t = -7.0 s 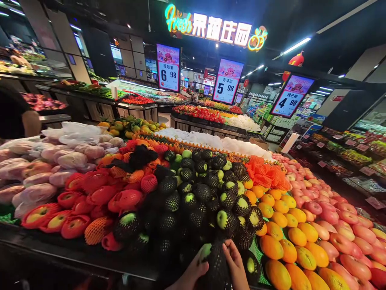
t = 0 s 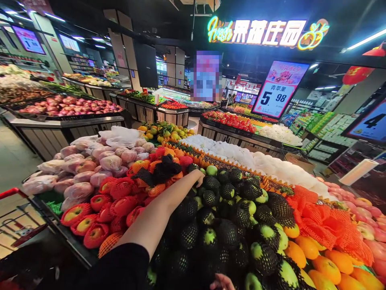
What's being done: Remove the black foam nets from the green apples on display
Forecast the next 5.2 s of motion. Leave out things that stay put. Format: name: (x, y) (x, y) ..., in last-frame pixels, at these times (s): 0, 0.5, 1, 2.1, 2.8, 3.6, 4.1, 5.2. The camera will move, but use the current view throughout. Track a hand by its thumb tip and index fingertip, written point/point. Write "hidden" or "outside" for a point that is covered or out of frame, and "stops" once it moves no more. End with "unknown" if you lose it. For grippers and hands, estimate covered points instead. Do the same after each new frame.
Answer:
green apple: (202, 172) (213, 170) (211, 168) (195, 266) (192, 265) stops
black foam net: hidden hidden hidden (184, 195) (188, 191) outside outside (186, 264)
left hand: (209, 178)/(208, 174) (216, 175)/(212, 166) (212, 175)/(210, 163) (191, 281)/(201, 250) (186, 190)/(185, 188) outside outside (186, 247)/(183, 248)

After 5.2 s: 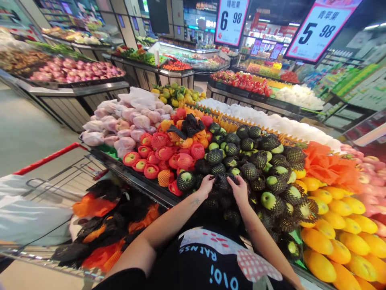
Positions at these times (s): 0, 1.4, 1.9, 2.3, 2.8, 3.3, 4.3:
green apple: (233, 175) (225, 203) (224, 206) (226, 199) (230, 200) (232, 199) (224, 187)
black foam net: (223, 184) (226, 201) (226, 205) (224, 202) (229, 202) (231, 202) (222, 189)
left hand: (219, 177)/(217, 178) (228, 187)/(224, 189) (228, 191)/(224, 193) (223, 187)/(221, 186) (223, 192)/(221, 188) (220, 211)/(230, 185) unknown

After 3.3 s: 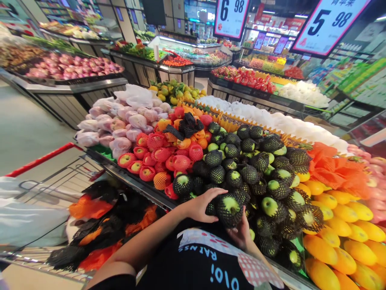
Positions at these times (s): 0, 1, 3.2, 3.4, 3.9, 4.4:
green apple: (230, 208) (222, 193) hidden hidden hidden hidden
black foam net: (229, 210) (220, 195) hidden hidden hidden hidden
green apple: hidden hidden (227, 126) (231, 124) (226, 187) (226, 186)

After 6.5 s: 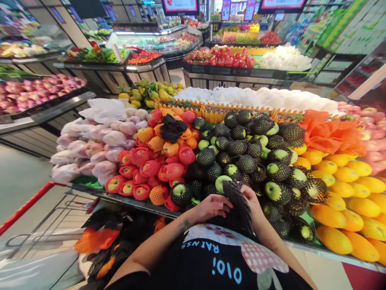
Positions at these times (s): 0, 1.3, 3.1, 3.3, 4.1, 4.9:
green apple: (223, 184) (223, 184) (225, 196) (224, 206) (223, 192) (215, 184)
black foam net: (239, 206) (220, 217) (229, 199) (225, 206) (223, 194) (215, 187)
left hand: (223, 206)/(229, 207) (212, 197)/(215, 193) (221, 183)/(220, 186) unknown
right hand: (238, 196)/(237, 195) (226, 201)/(219, 202) (234, 194)/(228, 191) (233, 193)/(230, 190) (234, 200)/(235, 191) (225, 201)/(232, 194)

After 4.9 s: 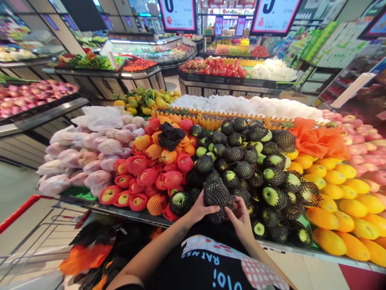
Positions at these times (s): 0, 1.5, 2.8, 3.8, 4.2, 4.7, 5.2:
green apple: (215, 192) (197, 137) (206, 126) stops
black foam net: (216, 195) (198, 137) (207, 127) stops
green apple: (201, 151) (201, 151) (201, 151) (202, 149) (201, 156) (224, 195) (224, 191)
left hand: (220, 209)/(215, 191) (205, 148)/(200, 140) (208, 129)/(206, 122) (201, 155)/(205, 142) (204, 164)/(196, 147) (223, 204)/(226, 189) (227, 204)/(237, 191)
right hand: (225, 208)/(232, 201) (232, 196)/(236, 185) (230, 196)/(235, 189) (230, 196)/(235, 187) (231, 196)/(235, 187) (233, 206)/(235, 191) (229, 207)/(234, 191)

